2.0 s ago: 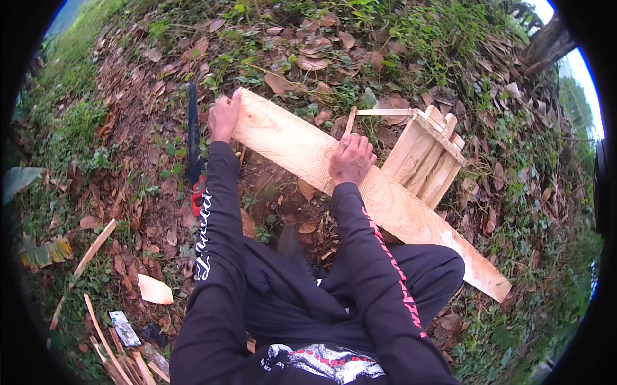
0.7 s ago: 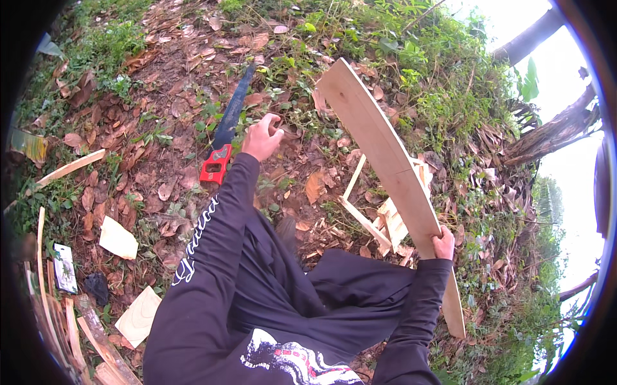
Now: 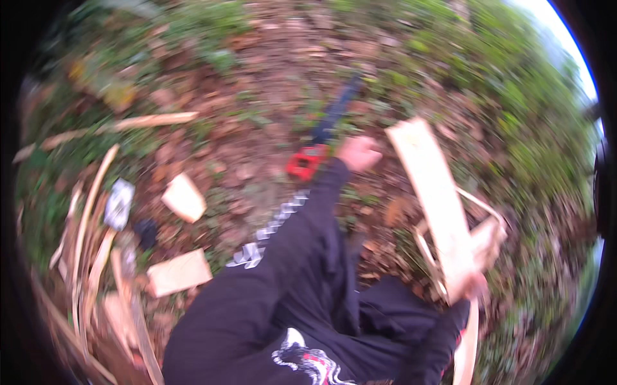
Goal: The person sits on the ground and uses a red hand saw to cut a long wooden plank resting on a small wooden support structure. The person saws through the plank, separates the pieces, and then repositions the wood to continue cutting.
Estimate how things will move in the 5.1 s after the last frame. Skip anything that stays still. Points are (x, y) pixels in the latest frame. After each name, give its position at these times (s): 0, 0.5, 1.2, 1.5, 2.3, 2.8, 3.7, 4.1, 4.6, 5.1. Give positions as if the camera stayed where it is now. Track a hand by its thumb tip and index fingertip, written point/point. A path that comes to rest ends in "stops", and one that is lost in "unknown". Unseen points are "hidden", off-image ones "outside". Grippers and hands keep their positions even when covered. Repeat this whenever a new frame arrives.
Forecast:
long wooden plank: (451, 241) (442, 228) (445, 245) (436, 262) (451, 262) (450, 258) (476, 261) (478, 270) stops
red-handled hand saw: (323, 133) (323, 133) (323, 133) (323, 133) (323, 133) (323, 133) (319, 123) (321, 121) (338, 79) (442, 202)
left hand: (379, 156)/(374, 154) (364, 170)/(358, 161) (404, 253)/(400, 242) (400, 253)/(395, 242) (399, 212)/(392, 207) (370, 160)/(366, 160) (323, 184)/(320, 167) (322, 165)/(318, 164) (393, 208)/(386, 224) (458, 252)/(437, 271)
right hand: (475, 277)/(472, 281) (465, 270)/(462, 272) (473, 275)/(471, 276) (471, 309)/(479, 305) (453, 299)/(458, 295) (479, 260)/(470, 269) (475, 253)/(487, 249) (474, 259)/(488, 253) (478, 264)/(486, 258) (491, 258)/(490, 259)

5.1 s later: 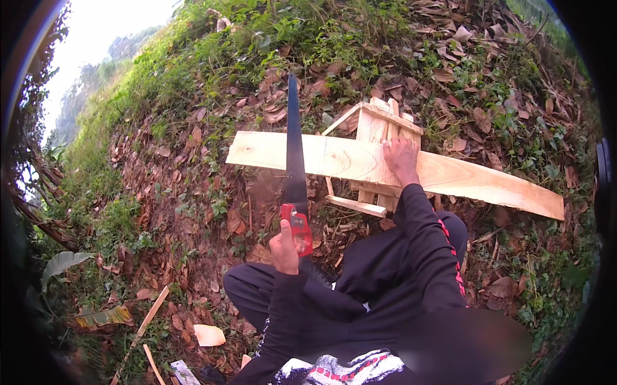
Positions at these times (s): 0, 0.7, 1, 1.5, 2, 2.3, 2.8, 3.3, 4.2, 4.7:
long wooden plank: (395, 165) (392, 160) (390, 159) (388, 158) (386, 157) (386, 156) (382, 161) (387, 151) (423, 168) (436, 152)
red-handled hand saw: (296, 173) (316, 144) (316, 145) (316, 163) (317, 178) (323, 152) (319, 151) (316, 180) (253, 192) (246, 189)
left hand: (279, 221)/(291, 246) (310, 169)/(319, 193) (310, 171)/(320, 196) (310, 196)/(317, 219) (312, 213)/(316, 233) (312, 186)/(314, 211) (313, 181)/(311, 203) (301, 210)/(304, 234) (250, 237)/(264, 251) (262, 239)/(276, 249)
right hand: (385, 145)/(392, 143) (389, 133)/(396, 147) (388, 133)/(396, 146) (386, 131)/(393, 144) (385, 132)/(393, 144) (384, 133)/(391, 144) (380, 136)/(387, 147) (382, 131)/(388, 140) (398, 183)/(398, 152) (424, 159)/(418, 148)

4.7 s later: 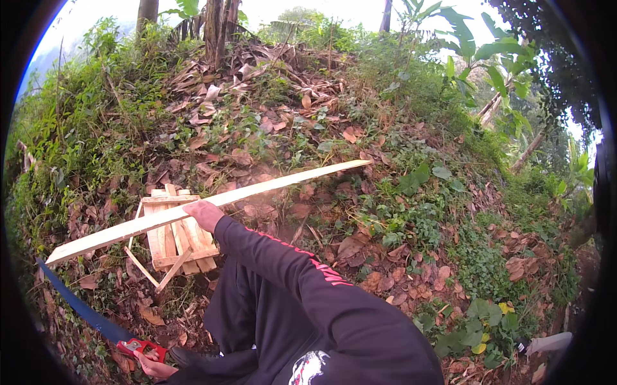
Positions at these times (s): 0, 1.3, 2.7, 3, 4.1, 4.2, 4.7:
long wooden plank: (202, 204) (164, 277) (193, 226) (178, 210) (189, 226) (183, 229) (175, 243)
red-handled hand saw: (106, 327) outside outside stops
left hand: (135, 353)/(152, 355) outside unknown
right hand: (194, 216)/(186, 211) (181, 286)/(177, 268) (179, 222)/(189, 203) (181, 199)/(197, 183) (210, 178)/(228, 197) (205, 184)/(223, 201) (195, 196)/(216, 208)

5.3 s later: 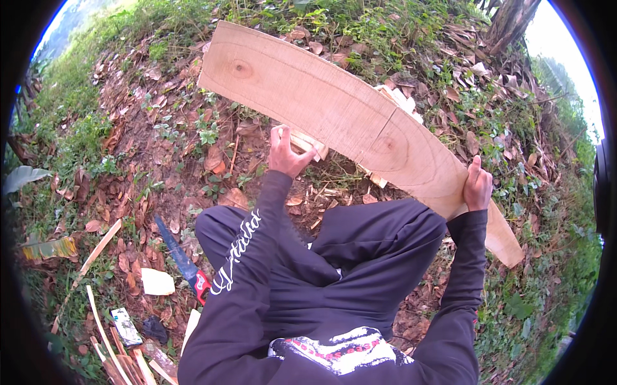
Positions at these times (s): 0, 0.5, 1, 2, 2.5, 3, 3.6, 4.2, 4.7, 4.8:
long wooden plank: (413, 159) (431, 148) (420, 148) (420, 157) (424, 162) (427, 158) (429, 156) (427, 165) stops
notched wooden block: (305, 142) (268, 136) (264, 128) (257, 130) stops
left hand: (313, 149)/(287, 128) (230, 130)/(238, 138) (268, 133)/(266, 134) (305, 155)/(303, 152) (285, 152)/(285, 151) (279, 148)/(279, 145) (273, 126)/(275, 127) (307, 152)/(308, 150) (300, 152)/(303, 150) (296, 146)/(297, 146)
right hand: (477, 157)/(469, 175) (493, 145)/(483, 165) (481, 146)/(473, 166) (483, 147)/(473, 167) (485, 154)/(475, 174) (487, 153)/(477, 175) (485, 150)/(477, 173) (484, 155)/(475, 179) stops

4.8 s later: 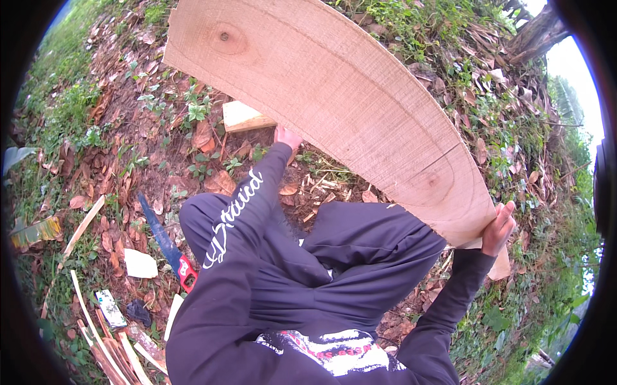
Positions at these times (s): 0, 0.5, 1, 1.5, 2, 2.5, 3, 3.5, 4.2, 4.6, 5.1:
long wooden plank: (451, 193) (452, 188) (452, 190) (453, 187) (451, 181) (507, 180) (515, 211) (474, 222) (457, 268) (473, 262) (486, 257)
small slatted wooden support frame: (375, 168) (375, 168) (375, 168) (375, 168) (375, 168) (390, 129) (384, 145) (406, 119) (399, 131) (396, 132) (455, 72)
notched wooden block: (255, 116) (255, 116) (255, 116) (255, 116) (249, 112) (267, 108) stops
left hand: (300, 135)/(300, 134) (304, 128)/(305, 126) (315, 156)/(318, 153) (307, 137)/(308, 134) (268, 115)/(268, 109) (344, 122)/(349, 127) (365, 136)/(364, 132) (376, 138)/(379, 145) (401, 114)/(386, 99) (412, 118)/(402, 116) (493, 77)/(482, 80)
right hand: (512, 202)/(495, 219) (513, 198)/(495, 216) (512, 200)/(494, 216) (513, 200)/(493, 216) (513, 192)/(494, 211) (549, 206)/(526, 203) (558, 235)/(534, 244) (541, 240)/(521, 245) (520, 260)/(502, 268) (525, 253)/(510, 262) (532, 244)/(519, 254)

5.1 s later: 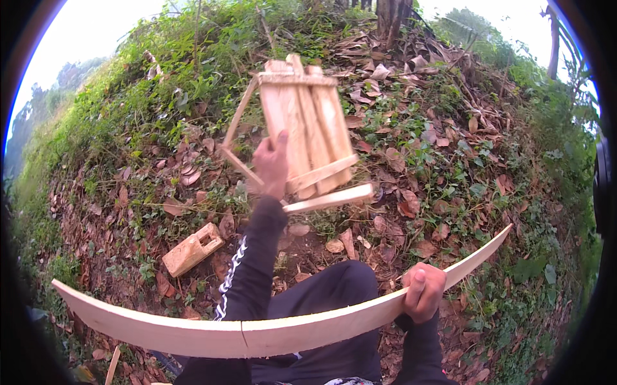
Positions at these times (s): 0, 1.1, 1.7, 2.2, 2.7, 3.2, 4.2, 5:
long wooden plank: (328, 325) (322, 365) (327, 346) (337, 344) (310, 226) (308, 219) (282, 244) (302, 270)
small slatted wooden support frame: (304, 130) (343, 128) stops
notched wooden block: (193, 249) (195, 248) (188, 242) (211, 225) (266, 252) (270, 243) stops
left hand: (284, 132)/(284, 141) (176, 254)/(186, 260) (165, 238)/(176, 240) (183, 219)/(194, 209) (255, 242)/(245, 230) (182, 265)/(186, 264) (143, 299)/(144, 293) (155, 384)/outside
right hand: (419, 269)/(413, 286) (417, 310)/(403, 327) (422, 297)/(413, 313) (438, 291)/(425, 309) (389, 192)/(401, 174) (343, 192)/(354, 204) (359, 231)/(364, 227) (384, 350)/(385, 350)

